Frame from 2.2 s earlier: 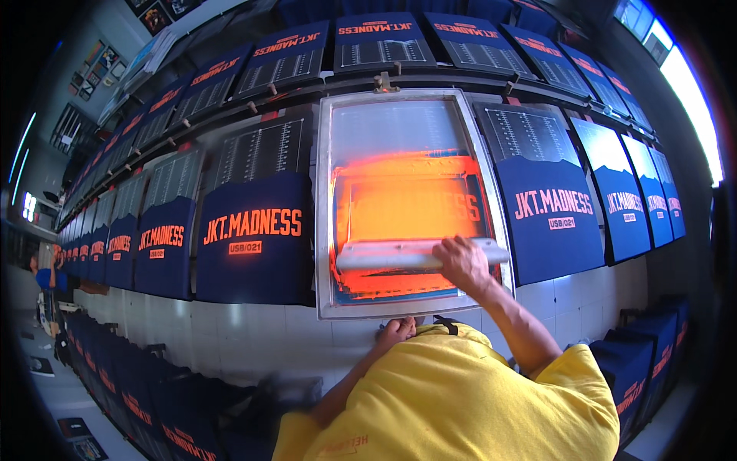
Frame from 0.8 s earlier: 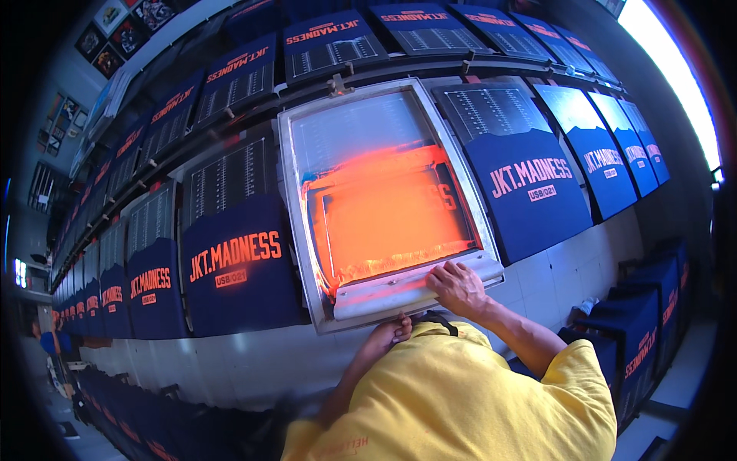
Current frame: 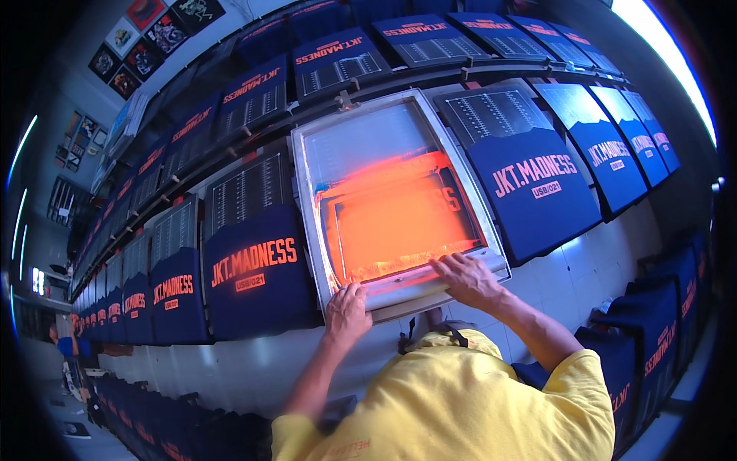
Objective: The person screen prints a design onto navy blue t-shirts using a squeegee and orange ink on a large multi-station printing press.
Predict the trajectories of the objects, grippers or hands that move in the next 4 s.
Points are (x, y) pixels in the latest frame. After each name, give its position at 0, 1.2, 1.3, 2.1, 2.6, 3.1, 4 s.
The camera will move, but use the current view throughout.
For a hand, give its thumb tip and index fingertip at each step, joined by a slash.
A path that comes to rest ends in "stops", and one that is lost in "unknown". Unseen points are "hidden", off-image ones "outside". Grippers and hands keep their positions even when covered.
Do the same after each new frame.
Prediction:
metal squeegee: (415, 285) (405, 235) (400, 219) (397, 249) (408, 294) (390, 235) (378, 187)
left hand: (363, 309)/(363, 290) (346, 257)/(351, 244) (343, 241)/(348, 229) (329, 272)/(336, 258) (347, 313)/(351, 299) (328, 254)/(335, 241) (316, 205)/(325, 196)
right hand: (448, 283)/(437, 263) (467, 218)/(464, 210) (461, 203)/(458, 196) (465, 233)/(460, 224) (475, 280)/(469, 268) (452, 219)/(448, 213) (436, 175)/(433, 170)

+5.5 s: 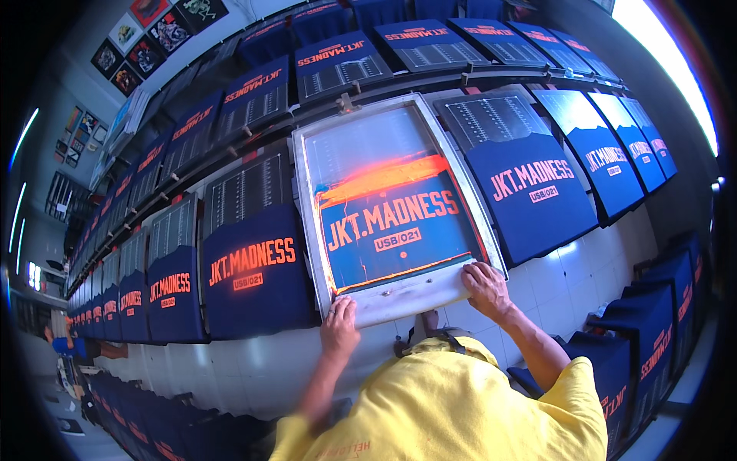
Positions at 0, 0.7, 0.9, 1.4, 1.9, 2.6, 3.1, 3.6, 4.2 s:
metal squeegee: (411, 295) (411, 302) (411, 301) (409, 307) (408, 306) (417, 303) (526, 274) (556, 264) (551, 263)
screen printing frame with orange ink: (390, 203) (388, 203) (388, 205) (385, 205) (386, 204) (392, 200) (498, 178) (533, 179) (530, 176)
left hand: (347, 320)/(352, 305) (331, 309)/(316, 294) (318, 302)/(316, 300) (315, 301)/(313, 303) (312, 295)/(310, 309) (310, 292)/(317, 298) (439, 272)/(436, 275) (489, 258)/(486, 267) (479, 258)/(475, 263)
right hand: (470, 293)/(466, 275) (491, 256)/(495, 242) (494, 246)/(493, 238) (492, 245)/(489, 241) (490, 239)/(488, 240) (498, 234)/(494, 230) (582, 211)/(579, 206) (600, 211)/(596, 208) (593, 209)/(589, 207)

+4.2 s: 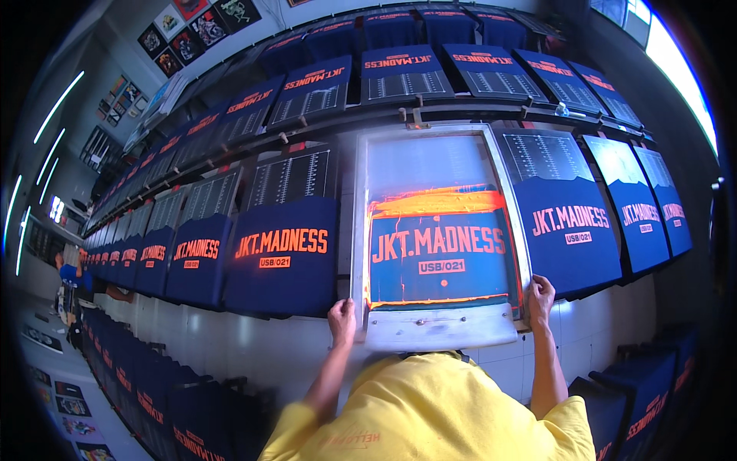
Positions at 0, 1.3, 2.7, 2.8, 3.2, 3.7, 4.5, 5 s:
metal squeegee: (441, 328) (431, 315) (431, 310) (436, 302) (439, 292) (434, 230) (422, 197) (428, 265)
screen printing frame with orange ink: (438, 228) (429, 215) (419, 221) (419, 221) (419, 221) (419, 220) (414, 219) (421, 220)
left hand: (350, 299)/(351, 302) (342, 289)/(343, 292) (382, 340)/(387, 355) (403, 343)/(409, 353) (423, 324)/(435, 329) (432, 326)/(439, 336) (427, 326)/(429, 345) (428, 327)/(429, 340)
right hand: (533, 282)/(531, 277) (523, 268)/(521, 262) (469, 328)/(452, 309) (469, 315)/(456, 297) (460, 302)/(456, 289) (456, 239)/(455, 227) (437, 203)/(435, 194) (446, 268)/(445, 259)

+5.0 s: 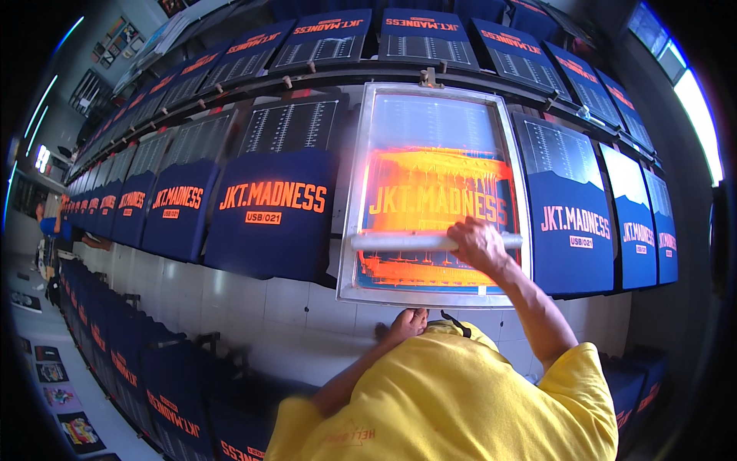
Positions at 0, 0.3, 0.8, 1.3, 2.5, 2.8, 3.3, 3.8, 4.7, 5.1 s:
metal squeegee: (435, 242) (445, 275) (450, 180) (452, 219) (439, 288) (435, 273) (435, 278) (435, 275) (442, 285) (445, 280)
left hand: (424, 306)/(423, 320) (423, 305)/(422, 320) (421, 307)/(420, 323) (420, 308)/(418, 323) (424, 309)/(420, 314) (423, 307)/(421, 310) (421, 306)/(424, 316) (367, 281)/(373, 257) (373, 283)/(384, 266) (375, 280)/(386, 265)
right hand: (454, 248)/(454, 238) (464, 280)/(464, 271) (469, 190)/(471, 179) (468, 228)/(470, 218) (460, 297)/(457, 289) (455, 285)/(452, 274) (452, 283)/(451, 276) (455, 282)/(448, 262) (505, 300)/(507, 285) (505, 299)/(507, 285)

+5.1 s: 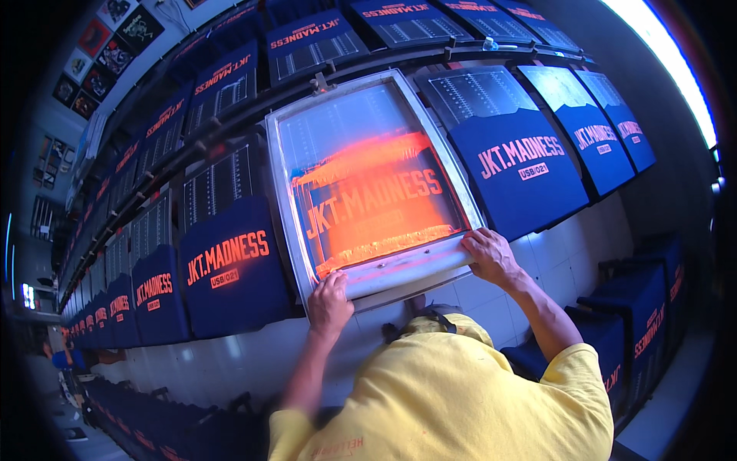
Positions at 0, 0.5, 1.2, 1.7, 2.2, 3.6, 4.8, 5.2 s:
metal squeegee: (403, 270) (401, 263) (402, 266) (404, 273) (393, 237) (386, 272) (357, 177) (351, 165)
left hand: (339, 295)/(343, 278) (338, 291)/(343, 274) (337, 293)/(342, 276) (342, 300)/(346, 283) (329, 268)/(334, 252) (321, 298)/(327, 284) (294, 201)/(302, 192) (286, 193)/(295, 181)
right hand: (473, 262)/(469, 248) (470, 254)/(465, 240) (471, 258)/(467, 245) (475, 263)/(467, 247) (460, 223)/(453, 212) (457, 256)/(450, 245) (418, 159)/(415, 156) (418, 143)/(412, 140)

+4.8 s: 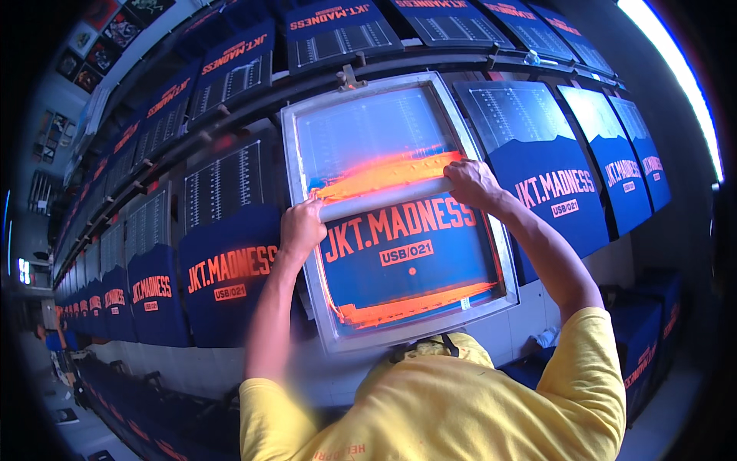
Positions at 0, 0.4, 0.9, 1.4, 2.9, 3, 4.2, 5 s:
metal squeegee: (386, 197) (382, 184) (398, 195) (418, 308) (410, 321) (411, 322) (451, 316) (564, 274)
screen printing frame with orange ink: (391, 209) (391, 209) (391, 209) (391, 209) (390, 205) (390, 206) (428, 192) (548, 180)
left hand: (312, 217)/(322, 206) (305, 208)/(315, 194) (302, 220)/(311, 205) (340, 331)/(349, 316) (307, 311)/(310, 312) (306, 310)/(311, 312) (332, 311)/(338, 307) (496, 269)/(490, 274)
right hand: (454, 183)/(451, 179) (459, 167)/(452, 163) (485, 182)/(483, 173) (487, 297)/(484, 287) (503, 253)/(499, 249) (503, 253)/(499, 249) (539, 236)/(535, 231) (611, 221)/(606, 218)

